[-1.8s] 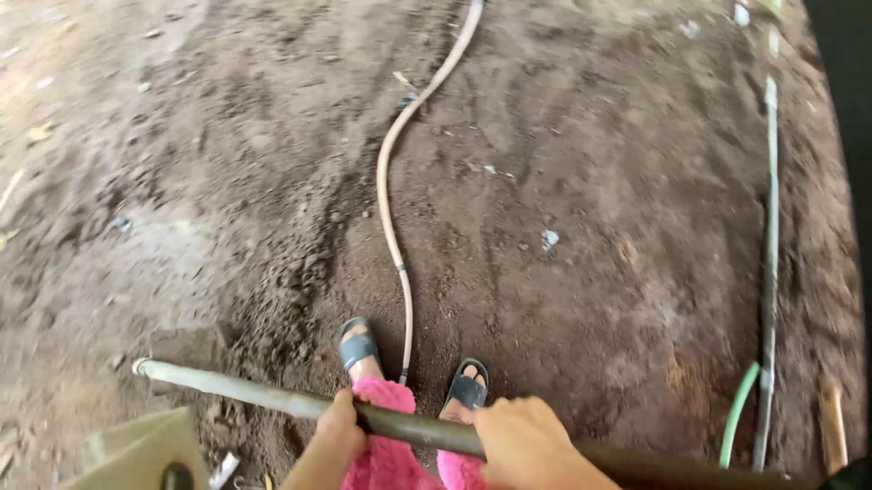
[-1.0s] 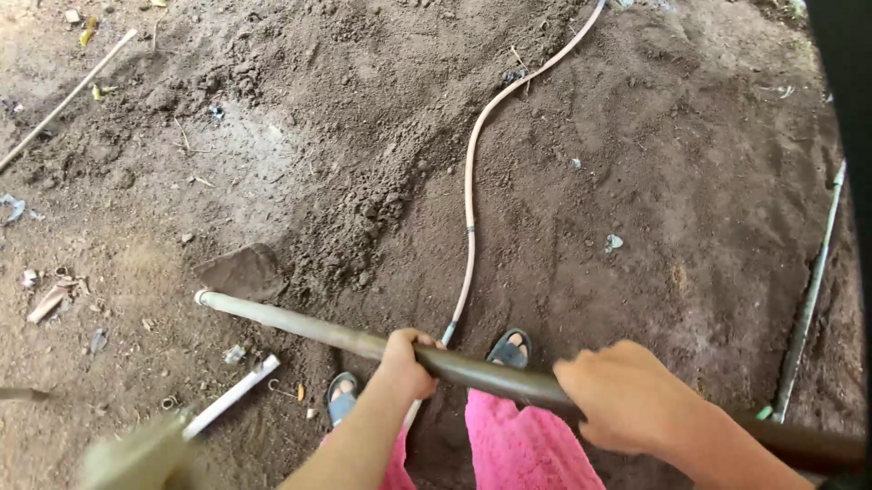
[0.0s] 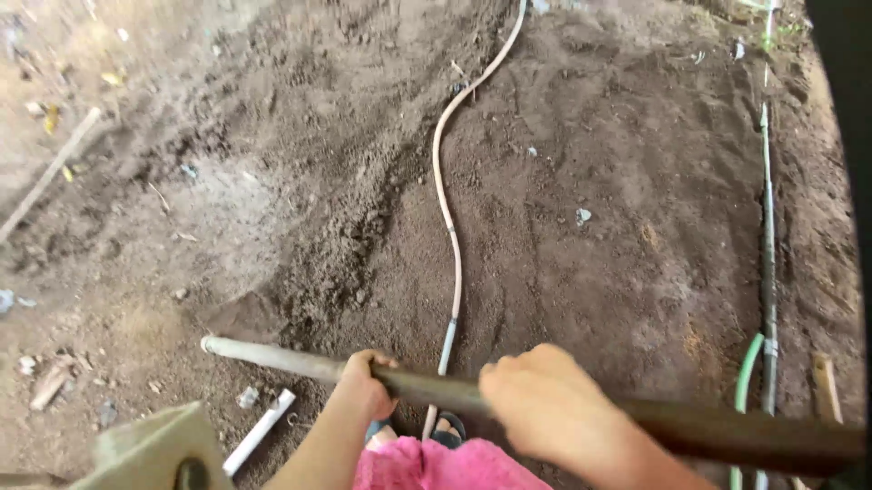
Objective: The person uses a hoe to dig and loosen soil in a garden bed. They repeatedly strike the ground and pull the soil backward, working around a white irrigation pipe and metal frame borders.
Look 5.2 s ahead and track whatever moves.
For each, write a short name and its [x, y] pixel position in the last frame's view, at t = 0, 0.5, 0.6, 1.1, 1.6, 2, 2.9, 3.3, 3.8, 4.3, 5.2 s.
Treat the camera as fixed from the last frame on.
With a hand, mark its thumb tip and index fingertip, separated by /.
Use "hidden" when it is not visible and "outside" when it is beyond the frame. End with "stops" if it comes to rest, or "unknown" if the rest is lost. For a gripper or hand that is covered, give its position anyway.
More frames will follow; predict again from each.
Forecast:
long-handled hoe: [443, 392] [412, 425] [409, 435] [384, 486] outside outside [285, 338] [304, 349] [286, 347] [305, 362] [273, 429]
left hand: [380, 351]/[377, 354] [378, 384]/[389, 395] [376, 392]/[392, 401] [370, 441]/[395, 457] [321, 485]/outside [299, 484]/outside [292, 313]/[297, 323] [308, 326]/[310, 336] [300, 322]/[298, 330] [315, 342]/[309, 348] [282, 398]/[282, 407]
right hand: [515, 402]/[507, 404] [469, 456]/[460, 450] [464, 457]/[451, 438] outside/[397, 480] outside outside [305, 339]/[303, 342] [321, 354]/[321, 353] [301, 345]/[302, 349] [319, 362]/[322, 367] [251, 468]/[272, 459]

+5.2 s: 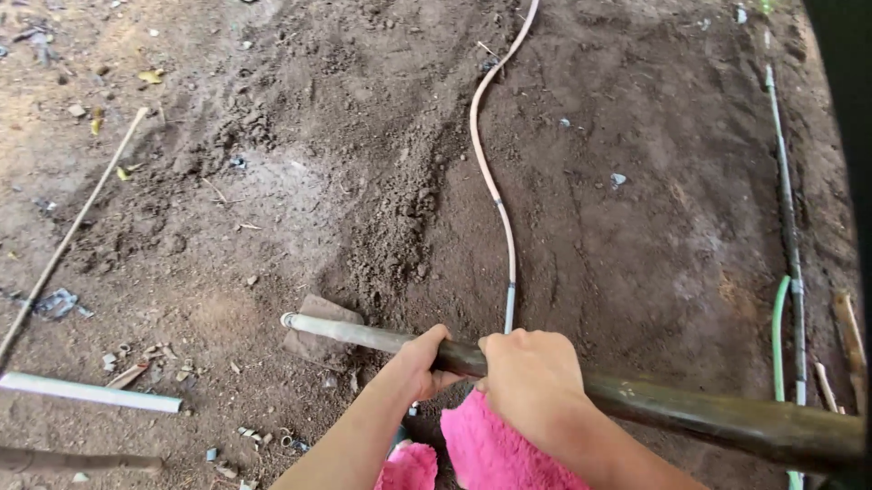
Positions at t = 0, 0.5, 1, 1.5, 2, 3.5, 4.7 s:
long-handled hoe: [466, 359] [512, 412] [593, 414] [522, 405] [629, 438] [554, 386] [627, 418]
left hand: [453, 339]/[448, 348] [470, 375]/[476, 375] [514, 376]/[519, 382] [401, 338]/[402, 346] [539, 399]/[537, 400] [466, 347]/[455, 343] [544, 396]/[544, 382]
right hand: [481, 383]/[495, 375] [578, 456]/[548, 401] [756, 471]/[730, 461] [646, 438]/[631, 426] outside [697, 423]/[698, 428] outside

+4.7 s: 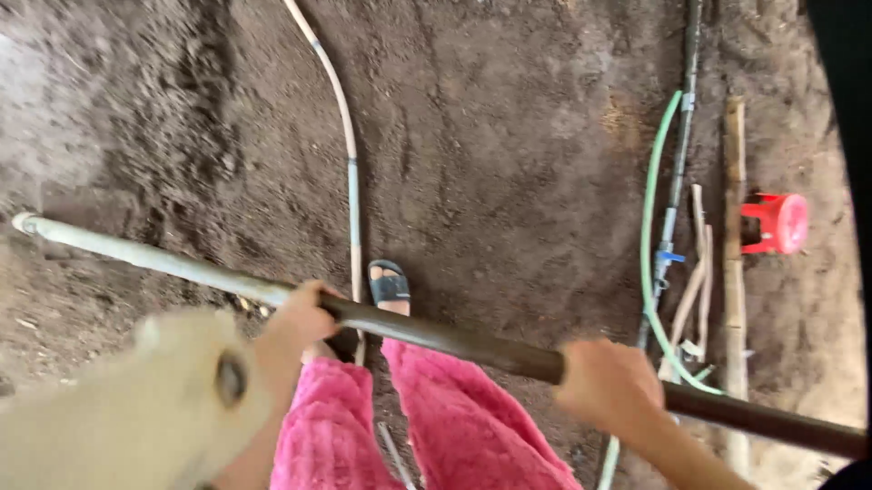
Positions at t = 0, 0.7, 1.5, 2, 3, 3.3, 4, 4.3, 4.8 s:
long-handled hoe: [402, 329] [308, 305] [280, 340] [401, 393] [368, 461] outside outside outside outside
left hand: [334, 312]/[337, 295] [211, 282]/[203, 269] [180, 334]/[167, 297] [357, 356]/[346, 363] [327, 416]/[319, 415] [150, 482]/[150, 463] outside [194, 473]/[194, 443] outside
right hand: [570, 390]/[568, 382] [448, 350]/[460, 342] [462, 362]/[462, 372] [598, 440]/[602, 436] outside outside outside outside outside

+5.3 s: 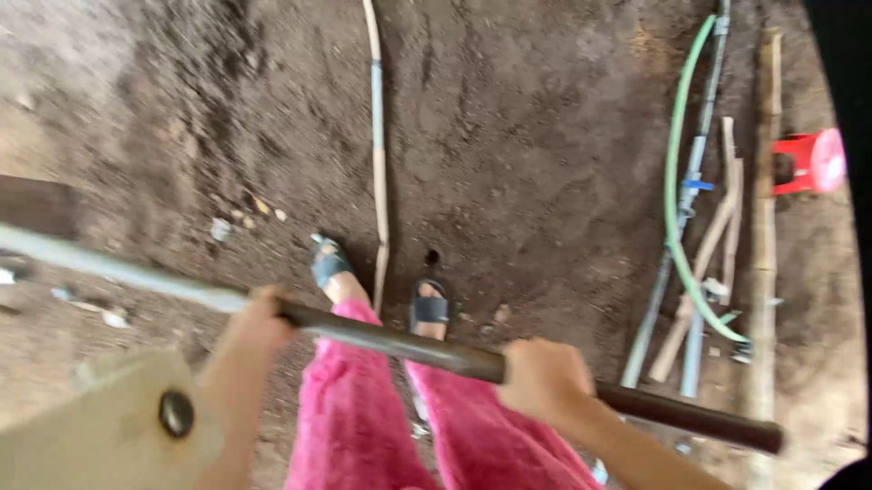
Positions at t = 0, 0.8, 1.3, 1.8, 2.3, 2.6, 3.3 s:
long-handled hoe: [354, 332] [354, 301] [378, 322] [401, 361] [339, 347] [382, 377] [384, 346]
left hand: [290, 326]/[284, 293] [250, 294]/[251, 262] [337, 301]/[339, 288] [329, 350]/[329, 311] [288, 353]/[289, 330] [275, 353]/[278, 340] [303, 310]/[300, 311]
right hand: [506, 385]/[511, 385] [462, 345]/[453, 341] [565, 390]/[563, 391] [552, 418]/[548, 413] [501, 391]/[515, 404] [509, 425]/[498, 410] [540, 401]/[553, 406]

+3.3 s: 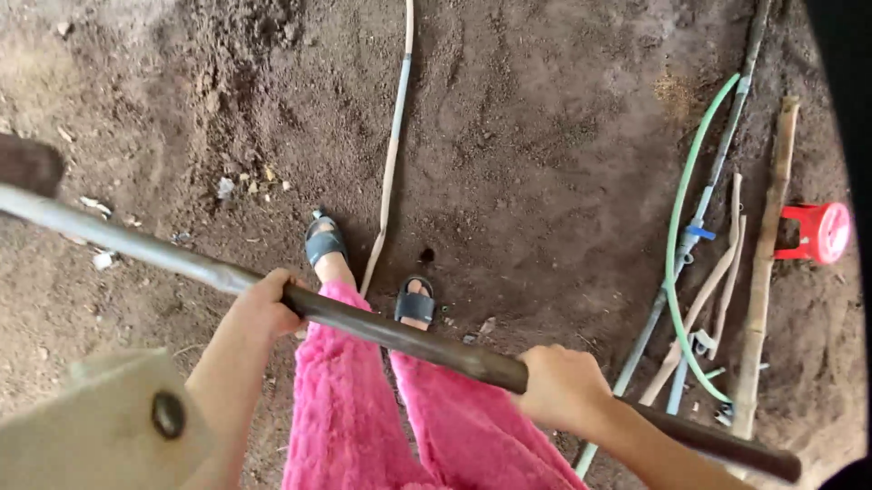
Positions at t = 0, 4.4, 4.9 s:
long-handled hoe: [361, 323] outside outside
right hand: [510, 398]/[523, 406] outside outside

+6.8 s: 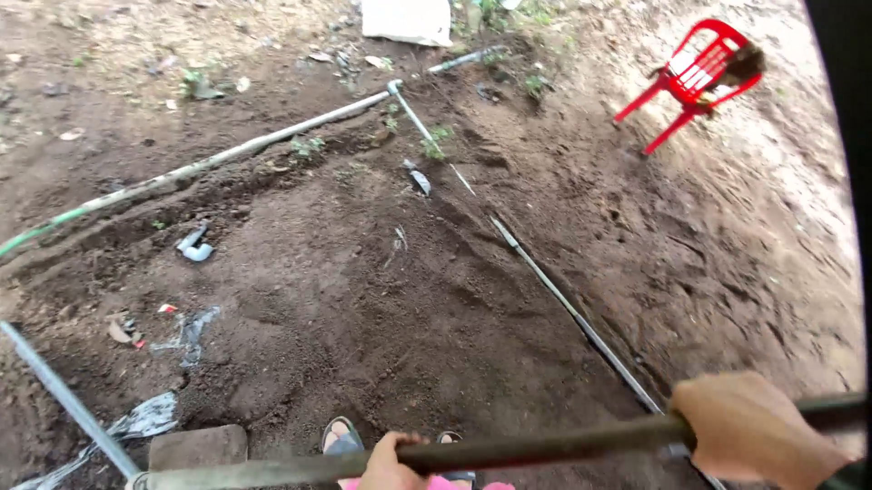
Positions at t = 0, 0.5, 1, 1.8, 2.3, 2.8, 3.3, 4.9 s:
long-handled hoe: [477, 455] [482, 413] outside [353, 446] [389, 474] [358, 456] [433, 455] [422, 337]
left hand: [413, 447]/[407, 438] [377, 413]/[378, 423] outside/[429, 474] [269, 378]/[266, 386] [330, 415]/[330, 432] [246, 375]/[233, 387] [363, 413]/[359, 419] outside
right hand: [705, 437]/[682, 442] [657, 394]/[648, 396] outside outside/[440, 489] outside outside outside/[605, 487] [448, 250]/[432, 260]

